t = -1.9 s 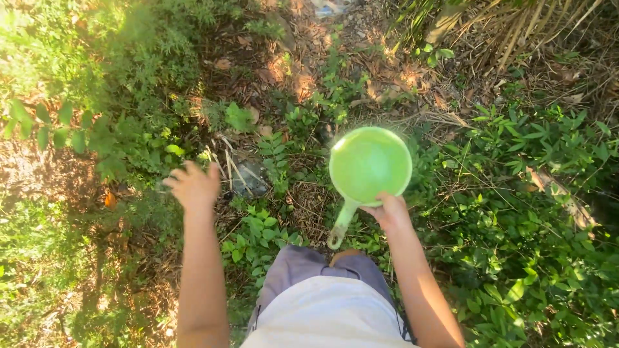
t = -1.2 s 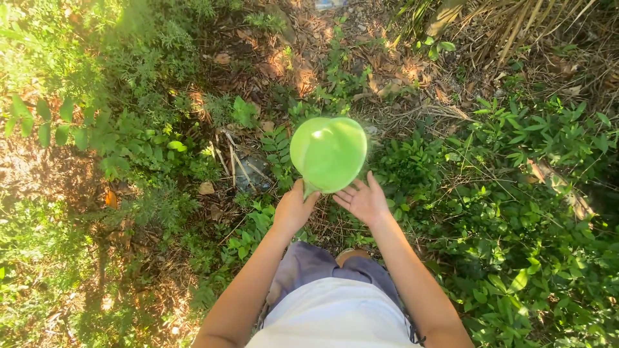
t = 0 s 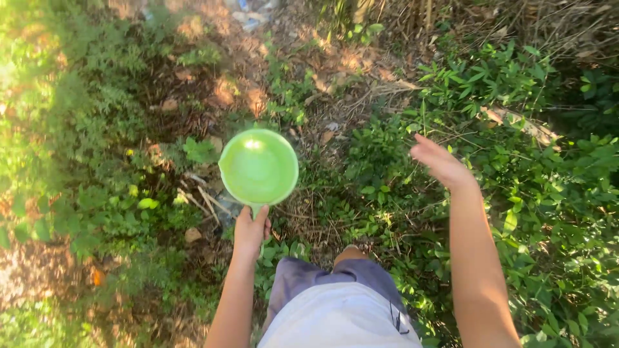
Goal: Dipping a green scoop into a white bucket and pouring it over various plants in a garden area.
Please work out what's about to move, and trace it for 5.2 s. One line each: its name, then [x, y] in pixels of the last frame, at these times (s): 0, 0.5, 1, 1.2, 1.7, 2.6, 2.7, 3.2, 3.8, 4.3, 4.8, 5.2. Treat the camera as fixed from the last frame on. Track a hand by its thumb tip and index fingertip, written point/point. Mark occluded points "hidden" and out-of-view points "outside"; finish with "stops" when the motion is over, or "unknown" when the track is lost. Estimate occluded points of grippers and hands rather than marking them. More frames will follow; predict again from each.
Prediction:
green plastic scoop: [258, 169] [313, 165] [291, 158] [260, 169] [280, 151] [277, 185] [271, 184] [324, 190] [343, 227] [392, 218] [414, 221] [386, 235]
left hand: [265, 206]/[264, 209] [312, 203]/[312, 207] [245, 191]/[264, 181] [235, 198]/[251, 182] [174, 190]/[184, 211] [293, 206]/[307, 217] [287, 201]/[301, 205] [303, 229]/[285, 223] [343, 269]/[332, 264] [382, 250]/[377, 248] [400, 249]/[393, 249] [378, 263]/[375, 266]
right hand: [404, 159]/[418, 135] [330, 202]/[317, 212] [304, 192]/[307, 186] [286, 202]/[290, 183] [293, 187]/[294, 194] [295, 210]/[297, 222] [296, 214]/[294, 217] [323, 191]/[306, 198] [402, 219]/[393, 223] [560, 259]/[528, 244] [534, 243]/[510, 228] [502, 244]/[467, 223]

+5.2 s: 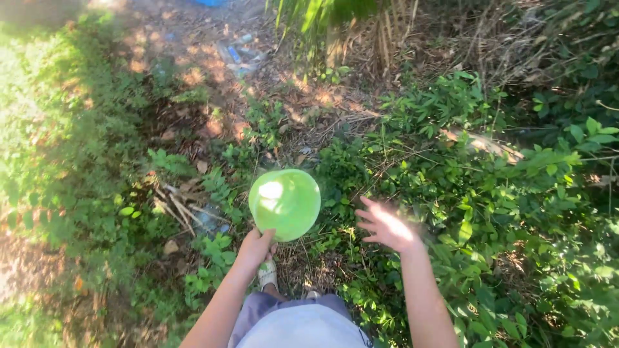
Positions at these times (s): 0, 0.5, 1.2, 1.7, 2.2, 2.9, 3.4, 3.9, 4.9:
green plastic scoop: [284, 206] [270, 227] [233, 288] outside outside outside outside outside outside
left hand: [273, 229]/[276, 235] [264, 257]/[270, 265] [225, 321]/[233, 325] outside outside outside outside outside outside
right hand: [370, 204]/[360, 198] [319, 228]/[309, 229] [256, 292]/[255, 287] outside outside outside outside outside outside

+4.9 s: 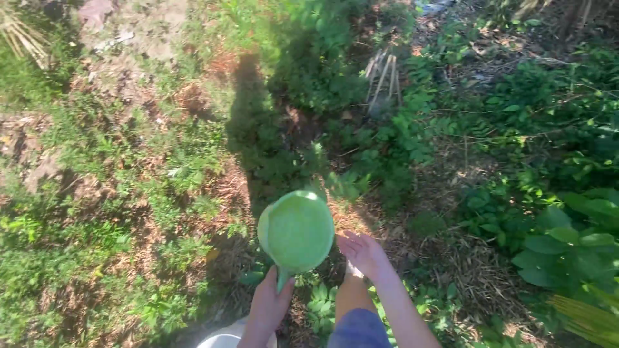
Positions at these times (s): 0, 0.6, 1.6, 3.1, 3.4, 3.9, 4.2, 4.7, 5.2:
green plastic scoop: [296, 233] [447, 120] [513, 24] outside outside outside outside outside outside
left hand: [292, 280]/[281, 268] [437, 151]/[431, 154] [509, 38]/[502, 44] outside outside/[513, 1] outside outside outside outside
right hand: [361, 230]/[344, 229] [488, 138]/[495, 142] [522, 32]/[497, 44] outside outside outside outside outside outside

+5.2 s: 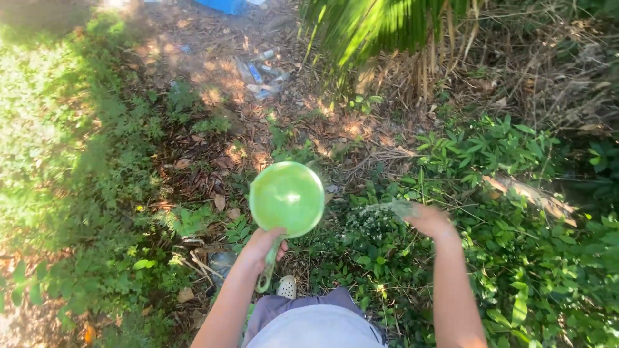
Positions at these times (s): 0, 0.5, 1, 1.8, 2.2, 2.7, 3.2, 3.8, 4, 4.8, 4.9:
green plastic scoop: [286, 202] [289, 203] [330, 213] [306, 212] [295, 202] [323, 207] [323, 208] [383, 233] [398, 243] [368, 231] [375, 233]
left hand: [285, 230]/[288, 234] [287, 228]/[290, 230] [321, 238]/[324, 244] [265, 219]/[282, 208] [256, 201]/[266, 197] [166, 207]/[146, 208] [316, 229]/[328, 236] [368, 250]/[369, 253] [379, 260]/[377, 259] [358, 249]/[363, 255] [363, 252]/[367, 258]
right hand: [404, 217]/[406, 206] [418, 236]/[445, 228] [335, 237]/[321, 236] [327, 226]/[342, 197] [311, 219]/[315, 203] [331, 227]/[325, 220] [337, 231]/[332, 225] [409, 255]/[390, 251] [409, 256]/[394, 248] [529, 277]/[544, 262] [475, 285]/[501, 267]

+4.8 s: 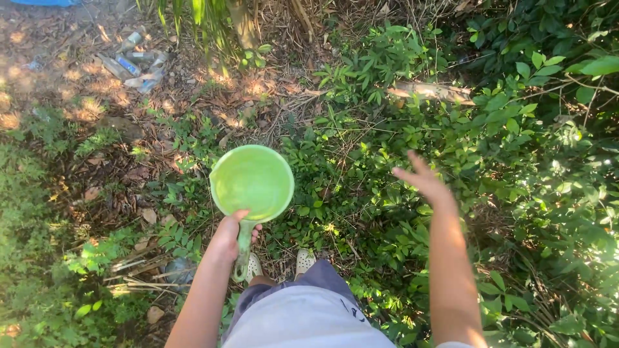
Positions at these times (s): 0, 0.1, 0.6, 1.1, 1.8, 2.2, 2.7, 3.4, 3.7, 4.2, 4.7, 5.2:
green plastic scoop: [251, 187] [259, 186] [306, 194] [264, 180] [257, 188] [309, 198] [354, 232] [440, 252] [466, 264] [431, 226] [418, 201] [398, 177]
left hand: [247, 208]/[256, 211] [253, 209]/[262, 213] [293, 212]/[291, 213] [256, 206]/[266, 208] [246, 211]/[254, 213] [281, 210]/[295, 229] [307, 209]/[325, 218] [414, 183]/[405, 195] [419, 147]/[409, 138] [416, 240]/[415, 248] [393, 218]/[389, 214] [378, 198]/[377, 203]
right hand: [393, 169]/[411, 150] [361, 195]/[384, 169] [320, 191]/[305, 188] [375, 165]/[378, 161] [335, 203]/[323, 208] [314, 222]/[315, 214] [366, 253]/[371, 248] [447, 275]/[445, 263] [463, 289]/[465, 274] [440, 247]/[427, 242] [421, 235]/[409, 226] [503, 234]/[481, 219]

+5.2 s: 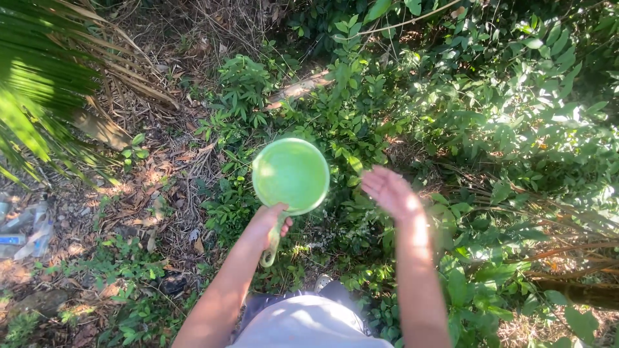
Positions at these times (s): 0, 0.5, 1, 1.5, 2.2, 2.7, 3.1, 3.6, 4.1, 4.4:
green plastic scoop: [290, 179] [255, 186] [261, 198] [285, 194] [348, 192] [311, 176] [255, 174] [336, 185] [433, 209] [430, 217]
left hand: [286, 206]/[290, 209] [256, 212]/[261, 214] [258, 223]/[262, 224] [280, 218]/[287, 224] [338, 220]/[334, 220] [308, 205]/[311, 209] [261, 203]/[266, 203] [331, 211]/[335, 216] [368, 185]/[378, 195] [376, 198]/[393, 203]
right hand: [384, 169]/[368, 168] [411, 219]/[326, 214] [413, 132]/[351, 142] [421, 142]/[393, 144] [358, 195]/[343, 190] [350, 185]/[347, 181] [435, 151]/[428, 144] [391, 214]/[377, 200] [438, 237]/[457, 226] [440, 248]/[489, 231]

